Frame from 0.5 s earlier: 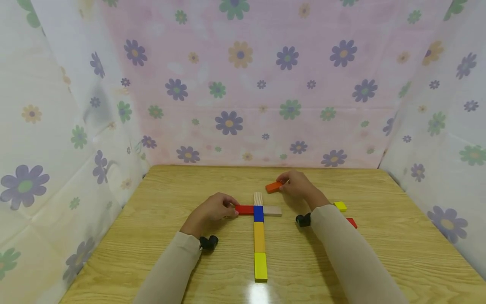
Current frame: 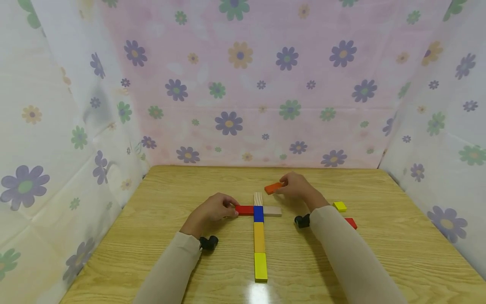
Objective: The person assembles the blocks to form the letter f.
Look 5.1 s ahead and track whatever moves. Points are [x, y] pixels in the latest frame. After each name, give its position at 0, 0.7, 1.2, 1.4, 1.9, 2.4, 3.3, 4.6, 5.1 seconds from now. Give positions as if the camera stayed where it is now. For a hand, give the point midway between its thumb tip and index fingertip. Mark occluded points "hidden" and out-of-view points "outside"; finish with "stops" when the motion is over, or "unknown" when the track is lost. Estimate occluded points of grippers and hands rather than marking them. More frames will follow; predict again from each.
right hand: [281, 187] [279, 194] [276, 194] [275, 194] [273, 192] [272, 192] [279, 186] [320, 186] [323, 196]

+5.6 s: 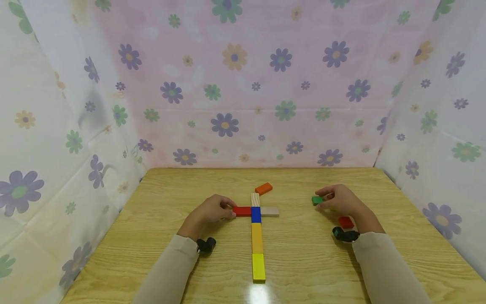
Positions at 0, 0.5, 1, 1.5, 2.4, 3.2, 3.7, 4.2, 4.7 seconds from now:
small green block: [317, 200] [317, 201] [317, 201] [314, 198] [301, 192] [287, 184] [284, 184] [281, 186] [279, 186]
right hand: [320, 201] [321, 202] [322, 202] [319, 200] [307, 193] [294, 184] [290, 184] stops

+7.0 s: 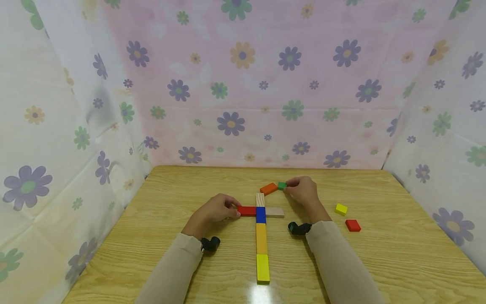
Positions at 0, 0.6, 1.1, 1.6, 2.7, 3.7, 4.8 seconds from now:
right hand: [290, 187] [290, 187] [290, 185] [301, 185] [343, 199] [348, 209] [348, 209]

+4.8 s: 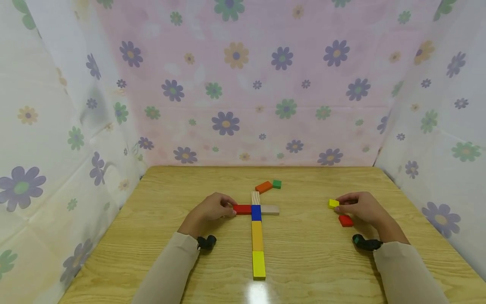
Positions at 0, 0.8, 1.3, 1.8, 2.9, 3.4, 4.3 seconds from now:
small yellow block: [333, 203] [333, 196] [330, 190] [320, 187] [302, 187] [294, 186] [288, 186]
right hand: [341, 206] [341, 198] [337, 192] [327, 189] [309, 189] [301, 189] [295, 188]

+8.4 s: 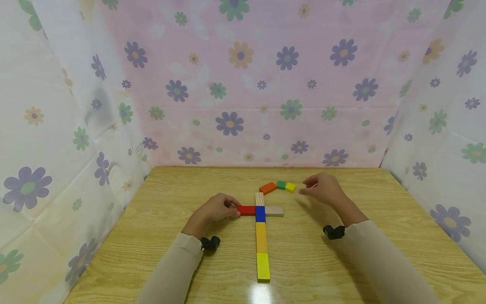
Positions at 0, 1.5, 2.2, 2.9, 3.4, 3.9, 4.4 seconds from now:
small red square block: [354, 222] [354, 222] [351, 222] [351, 222] [349, 220] [347, 216] [338, 208]
right hand: [306, 188] [360, 218] [361, 223] [361, 223] [359, 220] [356, 216] [348, 208]

